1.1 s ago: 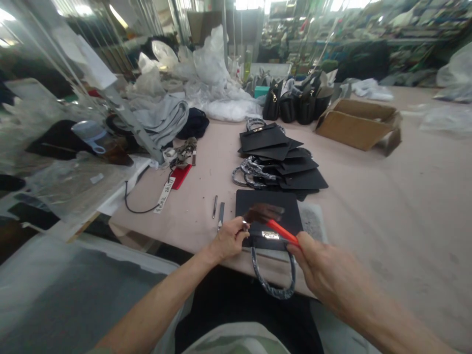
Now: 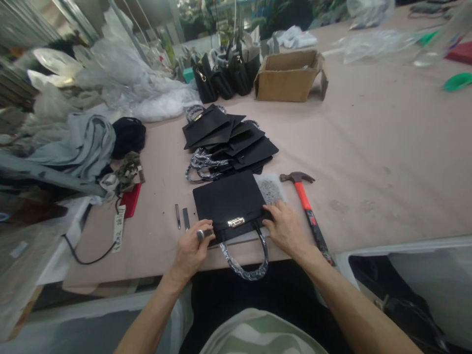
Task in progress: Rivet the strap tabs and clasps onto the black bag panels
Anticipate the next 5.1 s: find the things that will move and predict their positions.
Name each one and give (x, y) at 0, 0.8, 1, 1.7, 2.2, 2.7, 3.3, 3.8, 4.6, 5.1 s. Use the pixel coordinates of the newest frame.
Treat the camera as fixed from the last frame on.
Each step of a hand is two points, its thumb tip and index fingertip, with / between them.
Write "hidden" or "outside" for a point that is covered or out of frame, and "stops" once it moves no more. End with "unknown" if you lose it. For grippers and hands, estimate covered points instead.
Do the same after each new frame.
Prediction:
red and black claw hammer: (307, 207) (307, 207) (307, 207) (307, 207) (307, 210) (307, 208) outside (339, 232) (312, 206) (312, 206)
wide two-pronged steel punch: (204, 234) (237, 202) (239, 202) (246, 205) (250, 209) (255, 208) (259, 206) (258, 210) (247, 204) (137, 230)
left hand: (210, 232)/(213, 229) (249, 209)/(250, 204) (250, 211)/(251, 206) (255, 213)/(257, 210) (256, 215)/(259, 213) (259, 217)/(263, 214) (260, 218)/(264, 215) (259, 218)/(263, 215) (256, 207)/(257, 208) (143, 234)/(142, 243)
right hand: (267, 217)/(262, 207) (272, 221)/(271, 222) (271, 222)/(270, 224) (285, 218)/(283, 214) (306, 224)/(311, 219) (298, 204)/(301, 209) (372, 226)/(370, 239) (339, 240)/(356, 252) (261, 219)/(254, 206) (260, 225)/(253, 208)

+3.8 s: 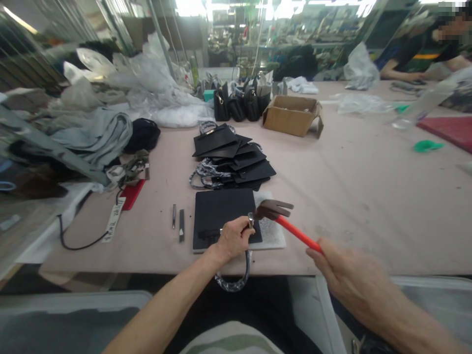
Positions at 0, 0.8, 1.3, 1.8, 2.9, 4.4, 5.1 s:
red and black claw hammer: (316, 247) (298, 227) stops
wide two-pronged steel punch: (251, 220) (243, 213) (132, 222) (132, 228) stops
left hand: (251, 229)/(254, 226) (249, 218)/(250, 219) (138, 227)/(133, 235) (206, 237)/(210, 237) (198, 249)/(209, 243) (182, 214)/(177, 217) (185, 222)/(184, 224)
right hand: (313, 249)/(326, 263) (252, 230)/(247, 217) (250, 236)/(246, 219) (248, 231)/(240, 228) (241, 238)/(237, 236) (237, 235)/(236, 235) (238, 236)/(237, 235)

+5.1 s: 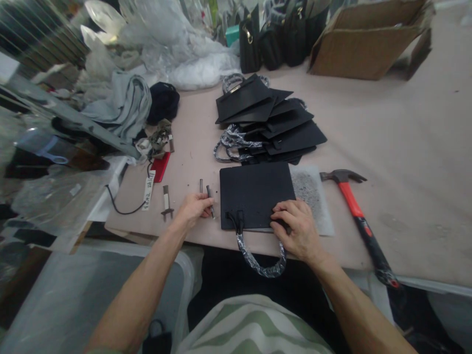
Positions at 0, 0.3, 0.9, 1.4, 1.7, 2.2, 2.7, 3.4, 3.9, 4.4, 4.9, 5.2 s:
red and black claw hammer: (358, 215) (358, 215) (358, 215) (358, 215) (358, 215) (358, 215) (356, 220) (394, 226) (329, 242) (336, 206) (310, 200) (309, 199)
flat dark steel punch: (210, 200) (213, 196) (240, 203) (245, 207) (248, 207) (250, 205) (254, 206) (255, 204) (256, 206) (252, 208) (246, 214) (241, 202)
left hand: (214, 200)/(213, 202) (223, 195)/(217, 195) (243, 205)/(247, 203) (248, 209)/(252, 207) (250, 209)/(254, 207) (253, 213)/(257, 210) (254, 215)/(258, 212) (254, 215)/(257, 214) (253, 215)/(257, 214) (257, 215)/(259, 212) (252, 214)/(255, 211) (248, 206)/(249, 202)
right hand: (275, 222)/(274, 221) (274, 221)/(273, 220) (275, 220)/(274, 220) (275, 220)/(275, 219) (275, 221)/(274, 219) (289, 220)/(285, 216) (342, 221)/(354, 222) (340, 243)/(350, 253) (332, 253)/(350, 271) (314, 204)/(322, 215) (288, 201)/(304, 200) (287, 201)/(304, 199)

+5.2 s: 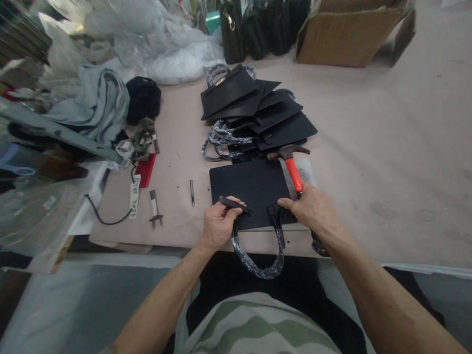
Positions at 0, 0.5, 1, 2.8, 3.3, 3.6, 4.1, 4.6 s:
red and black claw hammer: (302, 194) (302, 194) (301, 195) hidden hidden hidden (365, 214) (365, 214)
flat dark steel punch: (232, 204) (243, 206) (241, 202) (255, 213) (219, 206) (202, 203) (177, 198) (177, 192)
left hand: (240, 207)/(240, 202) (248, 209)/(252, 207) (248, 208)/(251, 205) (261, 218)/(263, 215) unknown

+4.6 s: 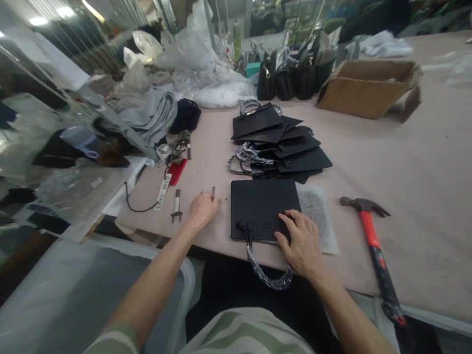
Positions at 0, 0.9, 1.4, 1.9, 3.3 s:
red and black claw hammer: (373, 246) (373, 246) (373, 246) (374, 248) (325, 261)
flat dark steel punch: (202, 195) (201, 207) stops
thin round steel punch: (214, 195) (258, 207) (263, 211) (267, 218) (266, 225)
left hand: (217, 199)/(214, 202) (266, 207)/(262, 210) (267, 212)/(266, 215) (270, 220)/(273, 224) (269, 225)/(272, 227)
right hand: (278, 230)/(279, 216) (279, 230)/(279, 216) (279, 231)/(279, 216) (355, 231)/(365, 229) (330, 257)/(341, 276)

